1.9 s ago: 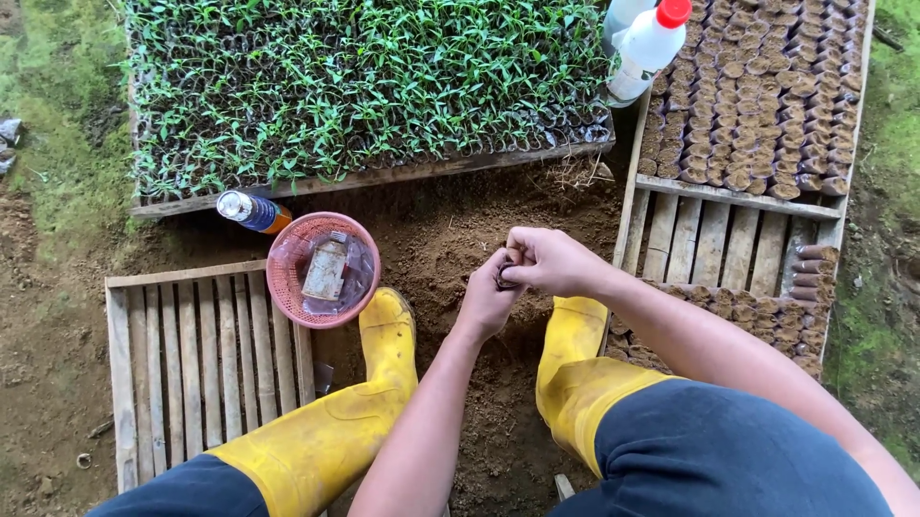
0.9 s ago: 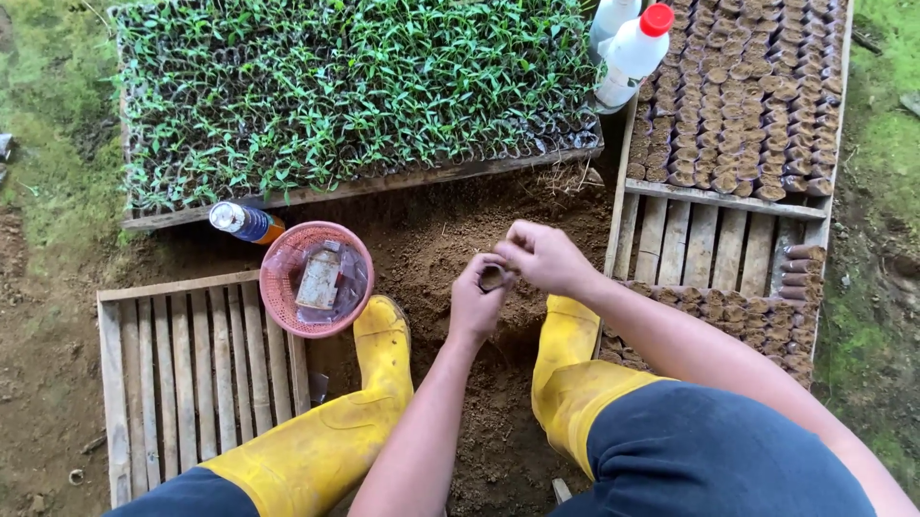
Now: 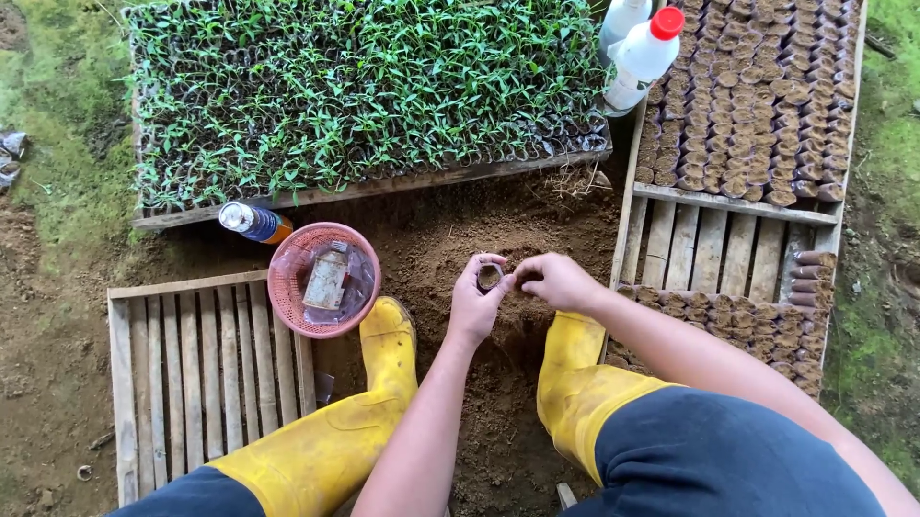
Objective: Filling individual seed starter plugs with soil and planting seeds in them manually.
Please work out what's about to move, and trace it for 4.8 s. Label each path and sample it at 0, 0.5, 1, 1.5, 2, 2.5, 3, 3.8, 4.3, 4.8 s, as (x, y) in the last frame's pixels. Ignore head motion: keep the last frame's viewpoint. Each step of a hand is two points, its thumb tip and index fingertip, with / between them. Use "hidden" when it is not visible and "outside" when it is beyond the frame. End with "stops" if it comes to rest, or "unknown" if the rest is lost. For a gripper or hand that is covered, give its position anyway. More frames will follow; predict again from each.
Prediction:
soil-filled plastic seed plug: (489, 277) (494, 284) (498, 287) (504, 291) (506, 291) (506, 291) (495, 287) stops
left hand: (514, 275)/(504, 259) (520, 291)/(512, 265) (524, 294)/(518, 272) (526, 300)/(526, 283) (529, 302)/(524, 283) (528, 302)/(528, 290) (520, 284)/(516, 270) stops
right hand: (518, 293)/(511, 286) (508, 278)/(496, 280) (504, 286)/(506, 272) (503, 292)/(511, 270) (511, 282)/(510, 271) (502, 295)/(512, 277) (517, 304)/(521, 296) (516, 291)/(513, 288) (526, 265)/(527, 287) (524, 275)/(522, 282)

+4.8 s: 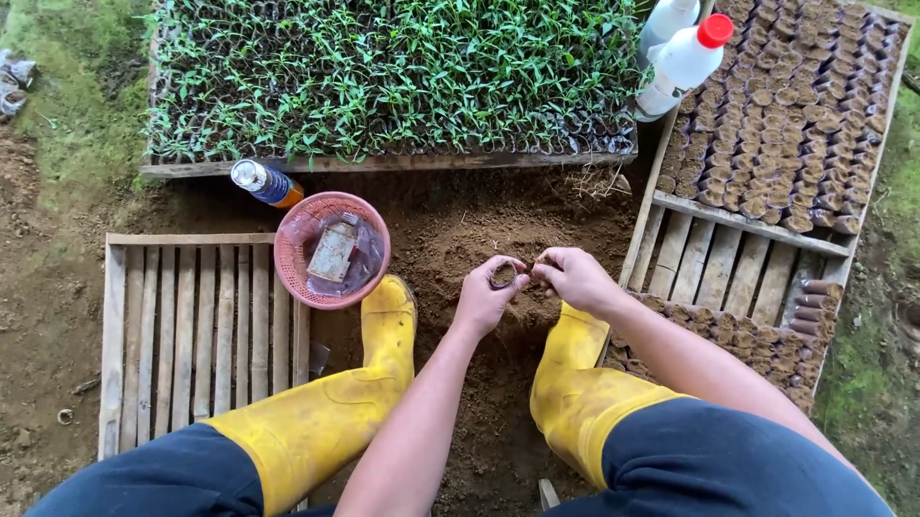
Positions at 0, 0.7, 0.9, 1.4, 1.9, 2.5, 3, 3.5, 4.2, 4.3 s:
soil-filled plastic seed plug: (502, 274) (508, 280) (510, 281) (514, 280) (520, 280) (526, 279) (518, 273) (513, 272) (526, 272) (525, 275)
left hand: (528, 277)/(525, 264) (530, 285)/(526, 271) (532, 287)/(531, 271) (535, 286)/(534, 268) (534, 290)/(536, 266) (543, 299)/(549, 270) (544, 291)/(544, 266) (534, 284)/(530, 262) (545, 294)/(548, 269) (541, 294)/(543, 273)
right hand: (536, 270)/(533, 276) (536, 274)/(529, 271) (529, 276)/(516, 275) (532, 272)/(524, 280) (527, 274)/(518, 256) (514, 287)/(514, 255) (524, 278)/(520, 250) (525, 276)/(522, 249) (514, 281)/(514, 247) (518, 271)/(518, 249)

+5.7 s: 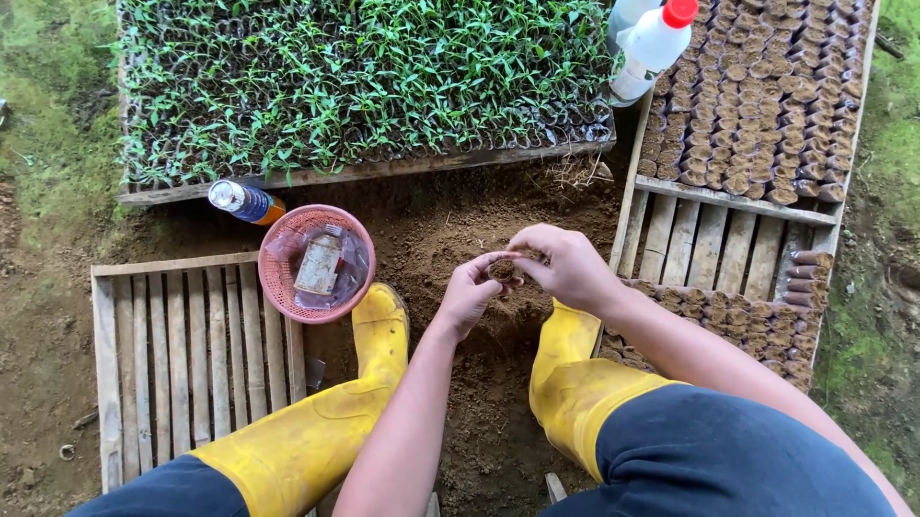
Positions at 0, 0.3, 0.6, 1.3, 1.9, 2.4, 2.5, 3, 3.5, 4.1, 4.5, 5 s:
soil-filled plastic seed plug: (503, 270) (505, 274) (509, 274) (504, 269) (502, 271) (503, 277) (500, 274) (514, 266) (527, 249) (590, 233) (660, 223) (749, 228)
left hand: (496, 290)/(509, 256) (510, 289)/(524, 254) (521, 295)/(533, 255) (530, 284)/(529, 254) (527, 289)/(521, 261) (514, 294)/(510, 264) (513, 294)/(511, 262) (529, 285)/(527, 253) (542, 260)/(537, 233) (604, 249)/(594, 213) (626, 237)/(642, 204) (723, 228)/(730, 211)
right hand: (514, 261)/(506, 251) (503, 275)/(502, 251) (501, 281)/(500, 253) (505, 272)/(506, 244) (496, 277)/(500, 244) (508, 265)/(506, 255) (524, 261)/(522, 263) (550, 262)/(529, 259) (548, 245)/(543, 240) (609, 226)/(607, 225) (690, 220)/(688, 219) (784, 227)/(780, 224)

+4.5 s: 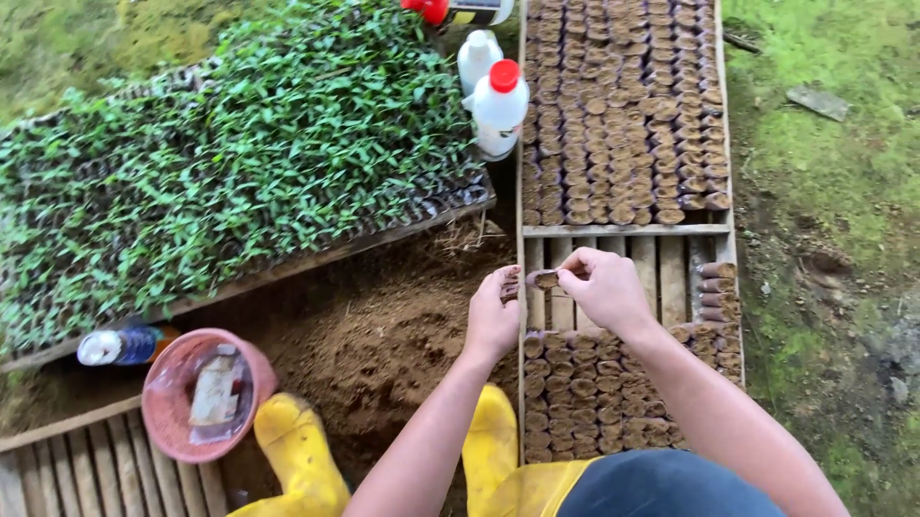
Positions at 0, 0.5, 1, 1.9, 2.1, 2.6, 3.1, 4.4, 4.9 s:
soil-filled plastic seed plug: (543, 280) (642, 258) (692, 241) (710, 256) stops
left hand: (512, 302)/(521, 266) (614, 266)/(619, 245) (661, 258)/(657, 247) (707, 242)/(689, 248) (702, 244)/(689, 248) (696, 246)/(685, 250) (683, 248)/(676, 246) (321, 352)/(324, 347) (197, 399)/(180, 400)
right hand: (560, 279)/(561, 277) (665, 258)/(661, 255) (710, 242)/(710, 242) (722, 252)/(722, 254) (726, 253)/(722, 253) (743, 249)/(722, 248) (738, 256)/(718, 243) (369, 358)/(366, 351) (271, 382)/(266, 370)

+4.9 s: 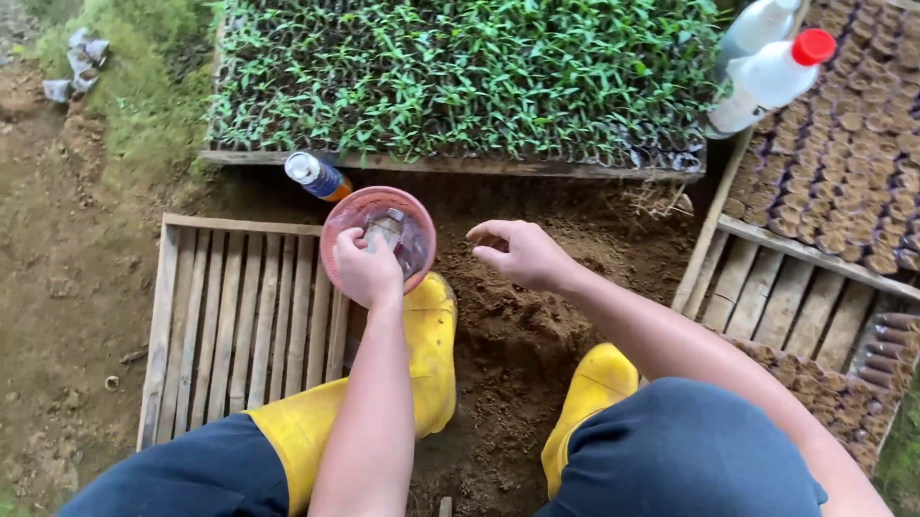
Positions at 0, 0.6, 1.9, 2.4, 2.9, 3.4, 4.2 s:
small clear plastic plug sleeve: hidden hidden (603, 285) (597, 292) (587, 284) (586, 266) (585, 262)
left hand: (377, 242)/(364, 237) (411, 231)/(408, 235) (587, 277)/(590, 272) (592, 282)/(585, 280) (586, 281)/(585, 267) (567, 261)/(582, 288) (577, 271)/(580, 264)
right hand: (478, 251)/(470, 239) (477, 256)/(468, 248) (623, 277)/(603, 254) (598, 284)/(593, 277) (585, 292)/(572, 263) (597, 265)/(597, 257) (581, 272)/(582, 265)

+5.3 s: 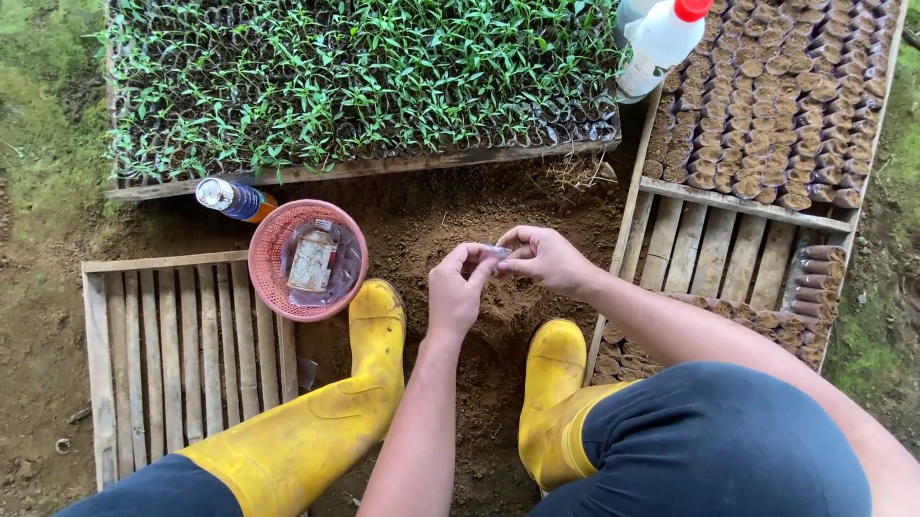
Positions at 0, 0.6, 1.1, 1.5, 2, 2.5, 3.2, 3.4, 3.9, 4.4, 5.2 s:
small clear plastic plug sleeve: (494, 253) (485, 251) (490, 258) (490, 259) (485, 264) (474, 271) (474, 274) (478, 273) stops
left hand: (497, 257)/(495, 253) (476, 249)/(482, 252) (492, 262)/(487, 264) (493, 266)/(490, 267) (491, 269)/(485, 272) (484, 277)/(483, 279) (486, 280)/(479, 284) (488, 278)/(481, 286) (487, 284)/(490, 283) stops
right hand: (498, 267)/(493, 247) (512, 267)/(501, 259) (512, 274)/(517, 278) (514, 260)/(524, 271) (509, 264)/(505, 269) (498, 307)/(481, 277) (497, 274)/(497, 272) (498, 315)/(482, 282) (510, 277)/(492, 266) (502, 264)/(481, 258) (511, 288)/(502, 279)

